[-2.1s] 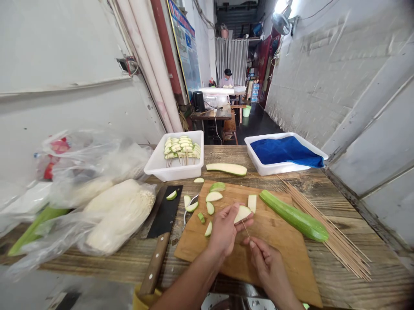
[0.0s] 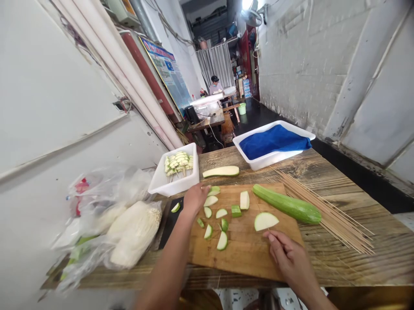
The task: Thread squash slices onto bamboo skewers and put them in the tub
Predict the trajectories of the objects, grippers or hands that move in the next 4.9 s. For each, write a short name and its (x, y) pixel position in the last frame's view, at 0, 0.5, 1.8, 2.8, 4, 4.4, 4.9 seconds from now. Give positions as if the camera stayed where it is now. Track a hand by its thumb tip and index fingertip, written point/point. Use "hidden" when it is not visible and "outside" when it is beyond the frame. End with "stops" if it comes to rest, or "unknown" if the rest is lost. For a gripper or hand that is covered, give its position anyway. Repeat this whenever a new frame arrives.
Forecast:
bamboo skewer: (268, 232) (269, 231) (248, 230) (239, 234) stops
large half-moon squash slice: (266, 221) (266, 221) (244, 221) (236, 224) stops
left hand: (209, 186)/(205, 185) (220, 186)/(211, 190) (220, 201)/(219, 185) (213, 193)/(217, 190) (214, 194)/(218, 193) stops
right hand: (269, 238)/(263, 235) (269, 238)/(263, 234) (247, 234)/(243, 235) (237, 240)/(236, 238) stops

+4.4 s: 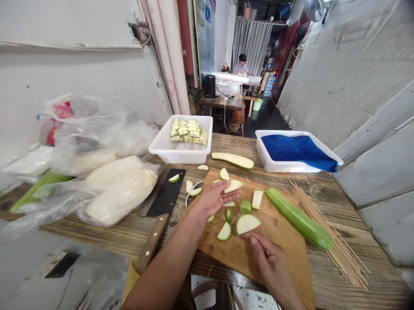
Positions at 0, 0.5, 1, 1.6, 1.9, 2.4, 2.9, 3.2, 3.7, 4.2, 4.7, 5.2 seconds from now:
bamboo skewer: (250, 233) (250, 233) (250, 234) (250, 233) (250, 231) (246, 229) (244, 226) (244, 225) (244, 221) (246, 219) (247, 220) (247, 223)
large half-moon squash slice: (248, 224) (248, 224) (248, 224) (248, 223) (248, 223) (245, 219) (242, 217) (243, 215) (243, 211) (244, 209) (249, 210) (251, 212)
half-moon squash slice: (234, 186) (234, 186) (235, 185) (237, 187) (238, 190) (238, 188) (236, 188) (237, 189) (241, 195) (243, 195) stops
left hand: (232, 183)/(235, 183) (232, 183)/(236, 183) (233, 184)/(235, 179) (234, 185)/(238, 183) (237, 186)/(240, 185) (235, 183)/(238, 183) (235, 184)/(235, 185) (235, 185)/(236, 185) (242, 190)/(242, 191) (243, 188)/(245, 187) (251, 201)/(252, 203) (254, 207)/(253, 208)
right hand: (251, 240)/(242, 235) (251, 239)/(242, 234) (252, 238)/(242, 234) (252, 238)/(242, 235) (251, 236)/(242, 234) (247, 234)/(239, 231) (243, 230)/(235, 228) (245, 228)/(237, 227) (244, 224)/(236, 223) (246, 221)/(237, 219) (250, 223)/(238, 225) (251, 227)/(241, 230)

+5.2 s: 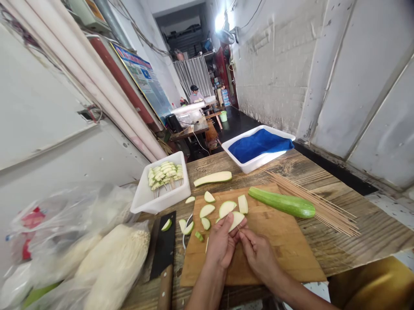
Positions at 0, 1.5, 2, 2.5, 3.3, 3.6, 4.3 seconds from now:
bamboo skewer: (238, 232) (252, 232) (254, 231) (255, 229) (270, 230) stops
large half-moon squash slice: (236, 220) (248, 224) (251, 222) (251, 221) (267, 221) stops
half-moon squash slice: (227, 208) (241, 212) (244, 210) (245, 209) (261, 207) stops
small squash slice: (209, 196) (209, 196) (215, 192) (207, 200) (194, 213) stops
left hand: (235, 214)/(237, 215) (208, 195)/(200, 191) (219, 197)/(215, 186) unknown
right hand: (241, 234)/(235, 241) (255, 233)/(247, 238) (256, 231)/(249, 238) (255, 233)/(251, 235) (268, 234)/(264, 234) (271, 235)/(264, 234) (273, 235)/(265, 236)

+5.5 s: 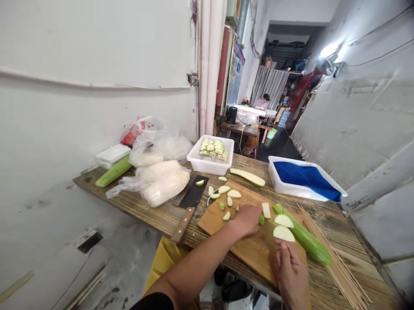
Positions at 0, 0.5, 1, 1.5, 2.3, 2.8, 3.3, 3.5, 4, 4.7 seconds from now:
bamboo skewer: (283, 242) (284, 242) (284, 242) (284, 242) (272, 244) (284, 242) (284, 243) (284, 244) (276, 242) (268, 239)
large half-moon squash slice: (283, 233) (284, 234) (284, 234) (284, 234) (271, 235) (284, 235) (284, 236) (284, 236) (275, 234) (266, 232)
half-moon squash slice: (283, 221) (284, 221) (284, 221) (284, 221) (269, 221) (285, 222) (284, 222) (284, 223) (274, 221) (263, 219)
half-moon squash slice: (234, 194) (234, 194) (234, 194) (234, 194) (234, 194) (234, 194) (234, 194) (234, 194) (247, 198) (259, 193)
small squash slice: (241, 208) (241, 208) (241, 208) (241, 208) (258, 195) (244, 211) (241, 208) stops
green-skinned squash slice: (261, 220) (256, 223) (252, 227) (247, 230) stops
left hand: (258, 226)/(262, 213) (257, 220)/(261, 214) (259, 220)/(257, 218) (243, 199)/(241, 203) (259, 194)/(257, 192) (245, 206)/(246, 205) (232, 194)/(232, 187) (234, 197)/(234, 190) (246, 202)/(244, 200) (259, 192)/(260, 195)

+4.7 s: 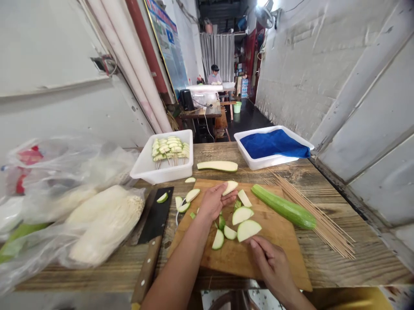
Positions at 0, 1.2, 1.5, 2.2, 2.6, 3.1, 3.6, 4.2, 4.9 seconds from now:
bamboo skewer: (252, 239) (251, 234) (258, 233) (274, 231) (274, 230) (260, 235) (252, 238) (248, 238) (248, 237)
large half-moon squash slice: (248, 230) (247, 226) (255, 225) (273, 221) (273, 222) (258, 226) (248, 229) (244, 229) (245, 229)
half-moon squash slice: (242, 215) (241, 212) (250, 210) (270, 206) (270, 207) (253, 212) (242, 215) (238, 216) (238, 215)
half-moon squash slice: (244, 198) (244, 198) (244, 198) (254, 198) (248, 195) (225, 182) (222, 185) (226, 190) (225, 189)
half-moon squash slice: (230, 187) (215, 196) (215, 194) (217, 200) stops
left hand: (229, 185)/(233, 186) (216, 194)/(217, 191) (221, 195)/(217, 191) (262, 209)/(261, 202) (254, 200)/(250, 191) (222, 178)/(229, 177) (223, 184)/(225, 182) (223, 185)/(228, 184) (223, 186)/(228, 186)

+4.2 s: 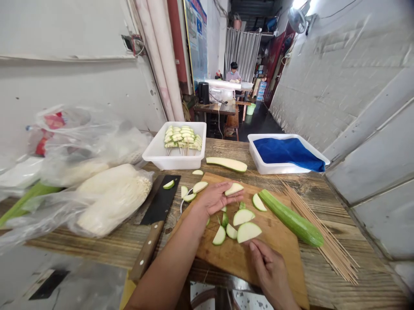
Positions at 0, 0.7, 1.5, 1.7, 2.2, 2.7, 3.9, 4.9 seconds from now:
bamboo skewer: (251, 241) (252, 240) (253, 240) (252, 239) (248, 238) (252, 238) (293, 249) (270, 255)
large half-moon squash slice: (248, 232) (249, 232) (249, 231) (249, 230) (247, 229) (251, 228) (291, 238) (271, 241)
half-moon squash slice: (243, 217) (244, 216) (244, 216) (244, 215) (243, 213) (247, 214) (287, 222) (262, 221)
half-moon squash slice: (234, 189) (234, 188) (236, 192) (238, 193) (241, 190) (244, 193) (284, 208) (259, 206)
left hand: (233, 184)/(237, 184) (233, 184)/(237, 185) (238, 188)/(241, 190) (239, 189)/(243, 191) (240, 184)/(239, 188) (245, 189)/(244, 191) (209, 190)/(207, 185) (274, 234)/(272, 234)
right hand: (251, 246)/(243, 243) (251, 245)/(243, 243) (252, 243)/(244, 245) (252, 242)/(244, 245) (249, 242)/(238, 243) (254, 240)/(241, 242) (294, 252)/(284, 250) (271, 269)/(259, 268)

